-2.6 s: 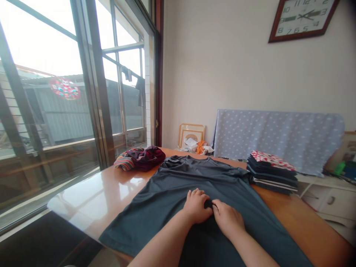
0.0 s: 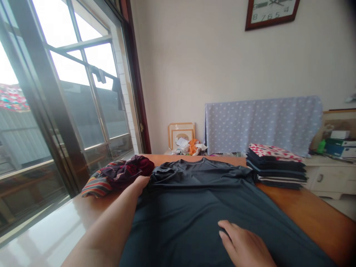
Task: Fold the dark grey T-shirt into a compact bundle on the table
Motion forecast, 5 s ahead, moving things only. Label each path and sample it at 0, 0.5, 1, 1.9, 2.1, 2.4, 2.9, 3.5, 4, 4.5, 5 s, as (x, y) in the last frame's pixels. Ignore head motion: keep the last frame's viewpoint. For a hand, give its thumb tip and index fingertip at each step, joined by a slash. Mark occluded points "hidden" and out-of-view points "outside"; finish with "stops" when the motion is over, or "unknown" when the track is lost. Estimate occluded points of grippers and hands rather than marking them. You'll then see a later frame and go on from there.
dark grey T-shirt: (200, 206) (201, 205) (198, 204) (197, 208) (197, 207) (197, 207) (197, 210) (198, 213) (197, 217) stops
right hand: (226, 233)/(219, 227) (226, 233)/(219, 226) (226, 232)/(219, 225) (226, 233)/(219, 226) (226, 233)/(219, 226) (226, 234)/(219, 226) (227, 235)/(220, 226) (227, 237)/(220, 228) (227, 238)/(219, 229) (227, 239)/(220, 229) (228, 251)/(227, 248)

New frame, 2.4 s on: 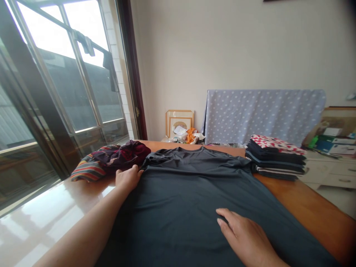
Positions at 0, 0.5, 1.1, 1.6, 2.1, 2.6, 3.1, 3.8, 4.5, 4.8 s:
dark grey T-shirt: (194, 194) (194, 197) (194, 199) (193, 203) stops
left hand: (144, 171)/(138, 174) (135, 168)/(132, 174) (136, 191)/(135, 189) (147, 201)/(146, 193) (167, 217)/(161, 197) (167, 218)/(161, 197) (168, 219)/(161, 197) outside outside outside
right hand: (224, 221)/(216, 213) (225, 222)/(217, 214) (225, 224)/(217, 215) (224, 225)/(217, 216) (225, 227)/(218, 217) (227, 238)/(225, 235) (231, 248)/(226, 238) outside unknown

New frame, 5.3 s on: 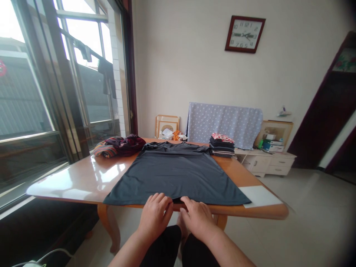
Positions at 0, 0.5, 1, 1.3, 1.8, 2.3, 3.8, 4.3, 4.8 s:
left hand: (170, 204)/(171, 206) (168, 207)/(170, 204) (138, 199)/(136, 203) (120, 201)/(118, 208) (119, 204)/(116, 211) (120, 205)/(117, 212) (109, 200)/(106, 203) (108, 198)/(105, 197) (154, 184)/(152, 179)
right hand: (184, 209)/(181, 202) (183, 211)/(181, 204) (184, 212)/(181, 204) (184, 213)/(181, 206) (179, 185)/(178, 185) (171, 174)/(171, 173) (132, 169)/(134, 167) (151, 156)/(152, 157) (171, 164)/(170, 164)

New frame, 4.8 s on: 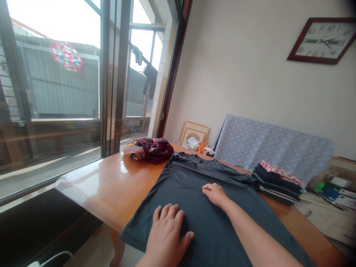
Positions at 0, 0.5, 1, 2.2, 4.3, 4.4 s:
left hand: (192, 228)/(187, 214) (192, 235)/(186, 215) (192, 232)/(186, 213) (193, 229)/(186, 213) (154, 202)/(151, 192) (155, 197)/(153, 188)
right hand: (205, 190)/(204, 188) (197, 187)/(195, 185) (217, 189)/(216, 186) (272, 242)/(264, 230) outside outside/(332, 264)

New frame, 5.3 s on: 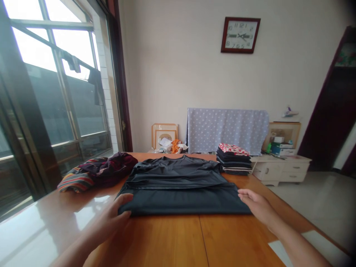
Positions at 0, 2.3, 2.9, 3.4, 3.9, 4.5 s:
dark grey T-shirt: (178, 185) (182, 233) (176, 211) (172, 207) stops
right hand: (242, 200)/(238, 194) (228, 225)/(228, 228) (185, 185)/(186, 189) (165, 176)/(167, 178) (161, 172)/(163, 172) (165, 166)/(165, 163)

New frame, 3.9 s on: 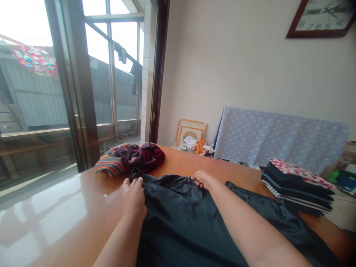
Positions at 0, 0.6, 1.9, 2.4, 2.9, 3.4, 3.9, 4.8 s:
dark grey T-shirt: (203, 224) (205, 221) (194, 222) (194, 223) (198, 216) (197, 215) (197, 215) (204, 245)
left hand: (142, 176)/(131, 176) (146, 178)/(135, 172) (150, 178)/(149, 178) (172, 200)/(171, 197) (173, 204)/(171, 200) (174, 203)/(171, 199) (174, 204)/(171, 199) (178, 201)/(172, 197)
right hand: (191, 174)/(192, 174) (196, 169)/(197, 165) (171, 173)/(170, 173) (169, 170)/(167, 165) (194, 168)/(195, 169) (192, 167)/(194, 168) (194, 166)/(195, 163) outside

